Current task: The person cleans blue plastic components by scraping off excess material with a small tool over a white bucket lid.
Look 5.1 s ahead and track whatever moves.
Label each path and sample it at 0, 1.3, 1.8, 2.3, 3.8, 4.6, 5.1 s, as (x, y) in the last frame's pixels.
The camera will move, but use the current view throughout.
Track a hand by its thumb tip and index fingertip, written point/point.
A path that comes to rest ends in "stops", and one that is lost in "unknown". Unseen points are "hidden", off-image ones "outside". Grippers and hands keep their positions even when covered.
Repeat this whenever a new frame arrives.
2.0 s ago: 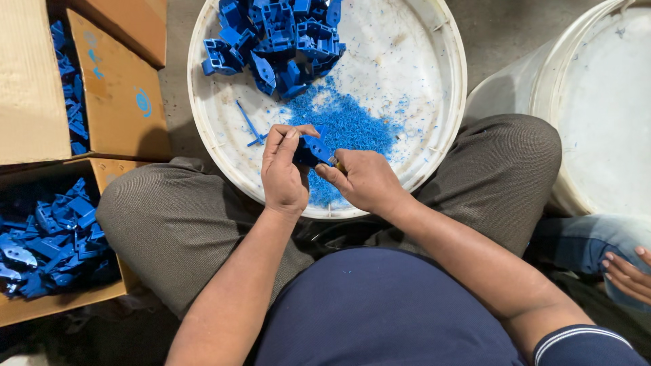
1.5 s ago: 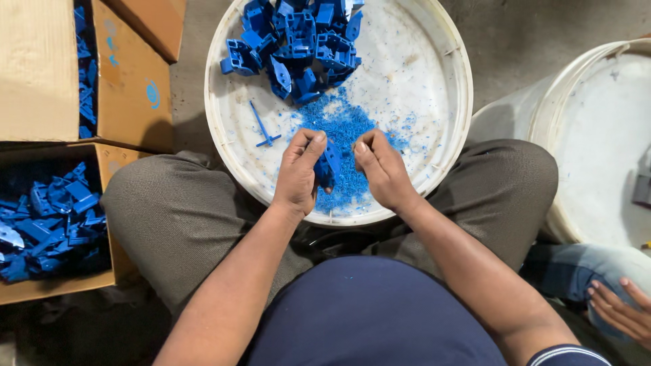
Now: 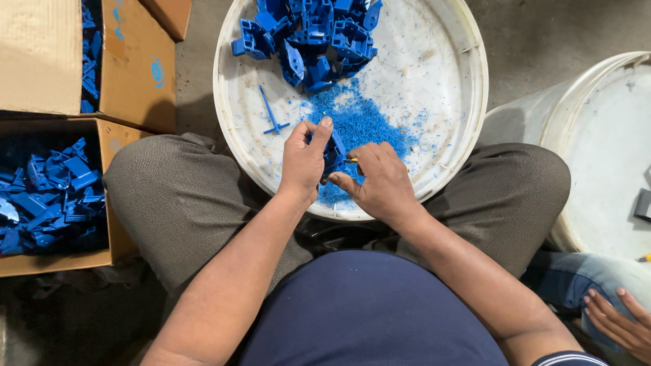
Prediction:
blue plastic housing: (333, 155) (337, 163) (341, 163) (337, 165) (353, 176) (357, 173) (335, 155)
yellow utility knife: (353, 160) (376, 163) (384, 168) (371, 172) (382, 162) (376, 161) (372, 194)
left hand: (327, 121)/(324, 140) (341, 131)/(330, 150) (344, 126)/(336, 143) (340, 132)/(334, 149) (348, 145)/(355, 164) (351, 150)/(345, 147) (311, 140)/(328, 146)
right hand: (329, 181)/(350, 160) (331, 190)/(358, 173) (333, 190)/(368, 180) (343, 181)/(349, 165) (363, 166)/(359, 160) (361, 170)/(367, 164) (366, 163)/(355, 156)

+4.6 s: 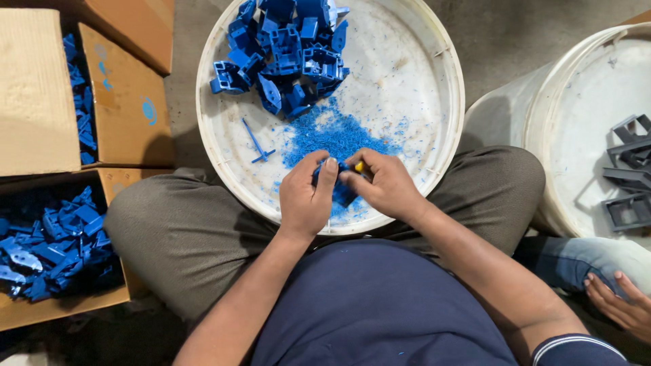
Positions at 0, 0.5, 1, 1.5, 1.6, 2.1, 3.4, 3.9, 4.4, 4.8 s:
blue plastic housing: (340, 183) (314, 169) (300, 174) (309, 181) stops
yellow utility knife: (360, 167) (356, 204) (335, 193) (328, 200) (328, 201) (331, 185) (329, 189) (330, 202) (337, 186) (330, 194)
left hand: (328, 164)/(324, 158) (286, 159)/(306, 161) (286, 161)/(281, 168) (295, 166)/(291, 173) (295, 166)/(290, 173) (292, 164)/(290, 171) (294, 163)/(291, 172) (296, 160)/(293, 166) (297, 154)/(297, 159) (298, 161)/(295, 165)
right hand: (345, 178)/(351, 170) (345, 174)/(336, 167) (347, 205)/(333, 192) (338, 210)/(325, 200) (339, 212)/(329, 202) (341, 200)/(334, 187) (339, 203)/(336, 193) (338, 213)/(336, 200) (344, 197)/(341, 188) (339, 206)/(342, 203)

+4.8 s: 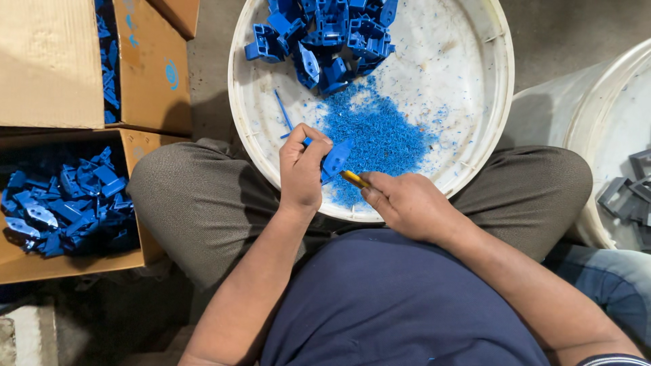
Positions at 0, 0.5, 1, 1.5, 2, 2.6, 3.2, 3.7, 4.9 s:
blue plastic housing: (335, 161) (335, 161) (336, 161) (337, 161) (337, 160) (357, 166) (386, 166) (342, 168) (347, 177)
yellow utility knife: (356, 180) (355, 180) (363, 187) (358, 180) (357, 178) (386, 161) (407, 135) (391, 171) (365, 187)
left hand: (326, 142)/(322, 147) (325, 145)/(321, 150) (325, 146)/(321, 151) (325, 145)/(321, 151) (323, 144)/(321, 149) (348, 147)/(344, 153) (387, 175)/(390, 144) (362, 204)/(350, 158) (367, 200)/(361, 167)
right hand: (365, 193)/(367, 190) (363, 196)/(364, 194) (364, 201)/(362, 194) (365, 195)/(362, 185) (366, 195)/(362, 183) (376, 176)/(377, 174) (401, 151)/(392, 140) (396, 181)/(384, 161) (374, 192)/(374, 176)

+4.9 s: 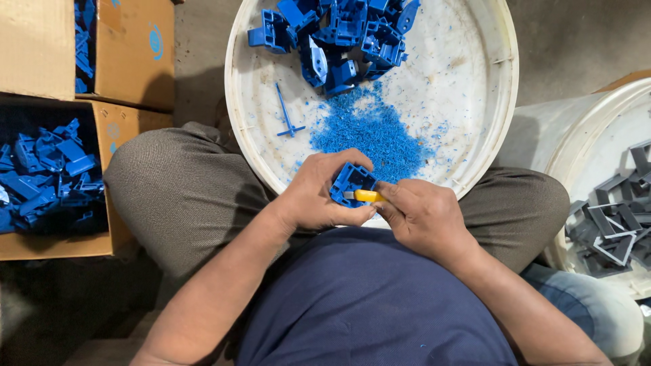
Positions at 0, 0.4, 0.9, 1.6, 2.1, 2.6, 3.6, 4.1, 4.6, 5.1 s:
yellow utility knife: (368, 196) (367, 191) (371, 180) (373, 188) (374, 186) (376, 174) (381, 190) stops
left hand: (372, 212)/(368, 175) (377, 207)/(364, 170) (391, 196)/(363, 164) (390, 207)/(369, 168) (390, 206)/(366, 165) (392, 197)/(367, 161) (381, 212)/(372, 171) (382, 210)/(372, 171) (374, 194)/(370, 159) (373, 197)/(373, 165)
right hand: (377, 203)/(379, 185) (376, 202)/(374, 184) (382, 197)/(377, 176) (381, 199)/(381, 182) (382, 200)/(381, 180) (387, 187)/(380, 175) (386, 198)/(388, 186) (386, 198)/(388, 187) (391, 191)/(388, 187) (388, 191)/(396, 196)

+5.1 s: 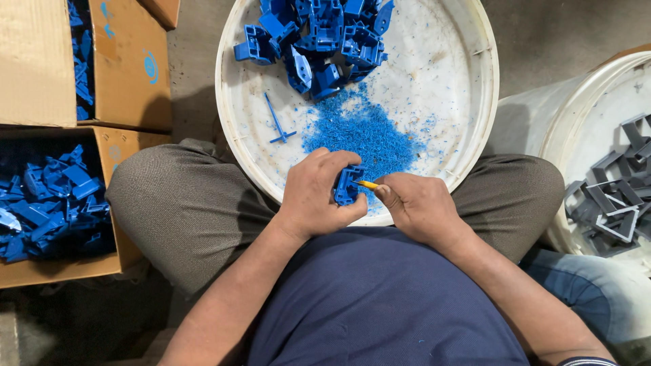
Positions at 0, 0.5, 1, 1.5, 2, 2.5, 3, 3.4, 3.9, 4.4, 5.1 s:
yellow utility knife: (370, 185) (370, 185) (370, 185) (371, 184) (369, 186) (368, 187) (365, 180) (368, 173) (362, 182) (365, 173) (369, 182)
left hand: (360, 194)/(357, 163) (361, 195)/(359, 164) (364, 199)/(360, 167) (361, 199)/(359, 167) (360, 199)/(360, 169) (358, 201)/(359, 172) (370, 196)/(355, 166) (383, 190)/(354, 160) (383, 197)/(360, 164) (377, 188)/(354, 160) (372, 197)/(356, 164)
right hand: (375, 187)/(385, 192) (376, 187)/(387, 193) (376, 188)/(377, 188) (376, 188)/(381, 192) (375, 189)/(384, 195) (373, 191)/(385, 198) (374, 188)/(366, 166) (375, 177)/(369, 179) (370, 183)/(372, 190) (369, 179)/(367, 195) (374, 191)/(370, 174)

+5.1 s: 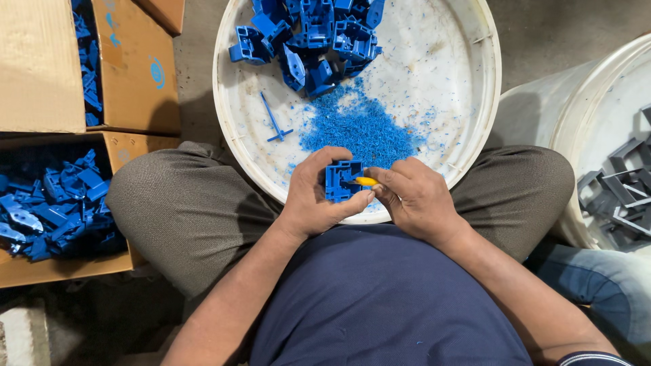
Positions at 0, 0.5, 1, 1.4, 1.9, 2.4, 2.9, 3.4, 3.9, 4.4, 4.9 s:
blue plastic housing: (343, 180) (345, 182) (342, 185) (343, 184) (343, 184) (342, 180) (346, 186) (344, 182) (340, 184) (371, 178) (350, 159)
yellow utility knife: (367, 181) (366, 181) (363, 190) (364, 190) (361, 192) (368, 188) (363, 193) (364, 192) (430, 148) (391, 165) (397, 140)
left hand: (370, 196)/(353, 163) (366, 197)/(353, 162) (356, 205)/(355, 171) (356, 208)/(357, 172) (362, 211)/(360, 174) (361, 203)/(357, 168) (361, 211)/(360, 174) (361, 213)/(359, 172) (360, 189)/(337, 159) (371, 190)/(366, 151) (346, 165)/(339, 124)
right hand: (373, 190)/(368, 173) (371, 186)/(365, 177) (368, 192)/(363, 184) (368, 200)/(370, 181) (368, 201)/(369, 185) (373, 191)/(373, 186) (370, 196)/(379, 198) (373, 198)/(379, 193) (431, 156)/(410, 158) (380, 176)/(381, 157) (380, 154)/(376, 147)

